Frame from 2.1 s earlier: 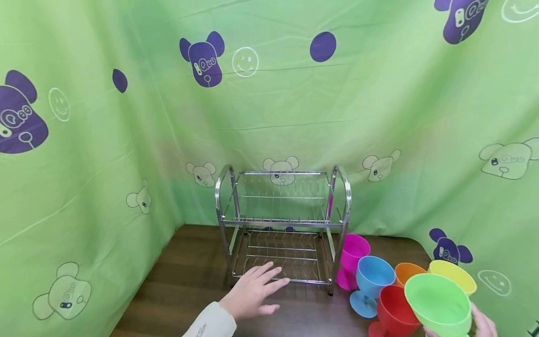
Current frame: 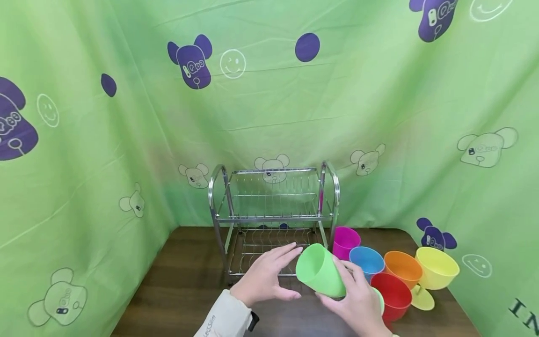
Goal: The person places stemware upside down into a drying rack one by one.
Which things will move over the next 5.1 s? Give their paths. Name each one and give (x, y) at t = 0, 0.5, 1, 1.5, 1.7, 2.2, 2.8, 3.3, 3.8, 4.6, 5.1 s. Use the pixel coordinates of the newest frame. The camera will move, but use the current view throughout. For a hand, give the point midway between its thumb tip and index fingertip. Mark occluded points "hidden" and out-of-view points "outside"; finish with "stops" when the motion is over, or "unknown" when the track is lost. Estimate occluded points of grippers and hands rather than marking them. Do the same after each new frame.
green plastic goblet: (325, 275) (306, 280) (298, 285) (294, 281) (295, 271) (294, 257) (298, 255) (304, 256) (311, 258) (313, 251) (315, 239)
left hand: (315, 272) (315, 273) (306, 278) (299, 275) (295, 269) (288, 261) (293, 261) (300, 266) (307, 271) (295, 265) (262, 248)
right hand: (341, 275) (319, 277) (308, 283) (306, 281) (310, 278) (321, 272) (330, 259) (329, 254) (331, 254) (332, 250) (331, 240)

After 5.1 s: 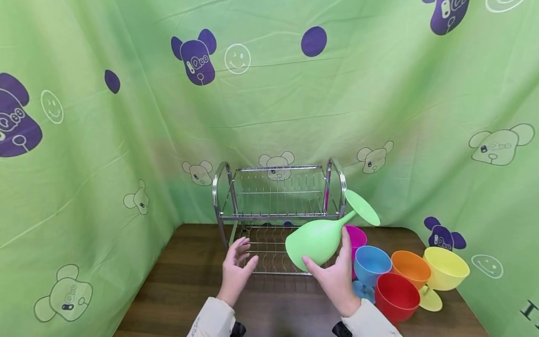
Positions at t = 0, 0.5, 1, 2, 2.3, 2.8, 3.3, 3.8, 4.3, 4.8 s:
green plastic goblet: (321, 239) (318, 225) (316, 201) (304, 179) (302, 178) (306, 180) (306, 180) (307, 181) (305, 184) (304, 185)
left hand: (266, 247) (241, 235) (232, 226) (236, 220) stops
right hand: (338, 240) (333, 226) (329, 203) (318, 180) (317, 178) (321, 178) (320, 179) (320, 179) (320, 184) (319, 185)

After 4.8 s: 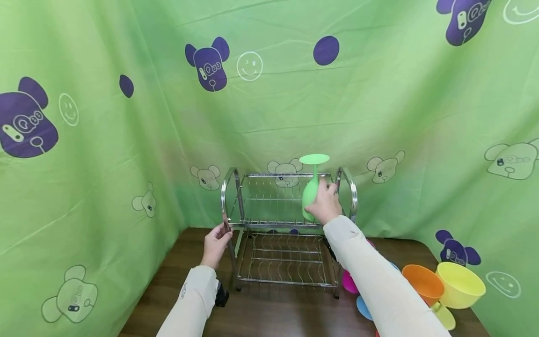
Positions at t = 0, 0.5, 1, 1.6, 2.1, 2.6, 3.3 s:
left hand: (245, 228) (245, 229) (245, 229) (239, 236) (246, 245) (286, 275) (316, 307)
right hand: (328, 193) (327, 195) (335, 198) (326, 201) (319, 236) (335, 271) (376, 312)

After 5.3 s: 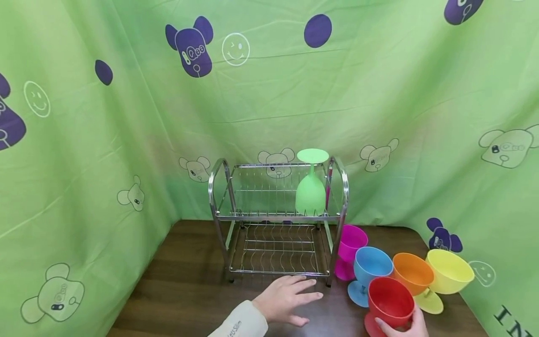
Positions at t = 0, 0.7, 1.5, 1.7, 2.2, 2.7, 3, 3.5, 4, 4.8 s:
red plastic goblet: (389, 307) (356, 317) (335, 321) (333, 324) (330, 328) (332, 316) (337, 311) (335, 288) (337, 286) (331, 285)
left hand: (329, 307) (348, 307) (341, 309) (340, 310) (338, 309) (330, 297) (326, 296) (324, 291) (329, 293) (309, 279)
right hand: (402, 306) (364, 310) (339, 306) (336, 308) (336, 304) (339, 295) (359, 283) (354, 274) (348, 270) (350, 269)

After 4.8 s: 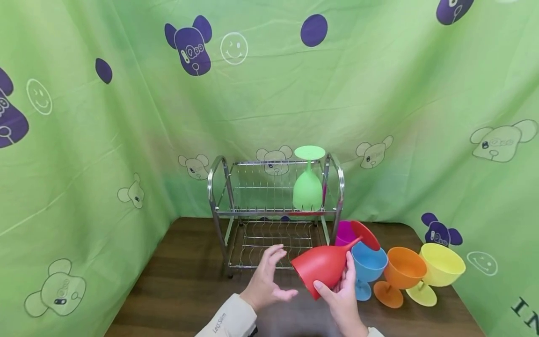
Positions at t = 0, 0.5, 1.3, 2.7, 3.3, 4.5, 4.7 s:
red plastic goblet: (326, 265) (331, 256) (321, 244) (301, 195) (293, 179) (278, 176) (275, 178)
left hand: (307, 272) (275, 249) (228, 229) (234, 217) stops
right hand: (346, 262) (350, 256) (338, 245) (315, 197) (307, 179) (294, 174) (291, 175)

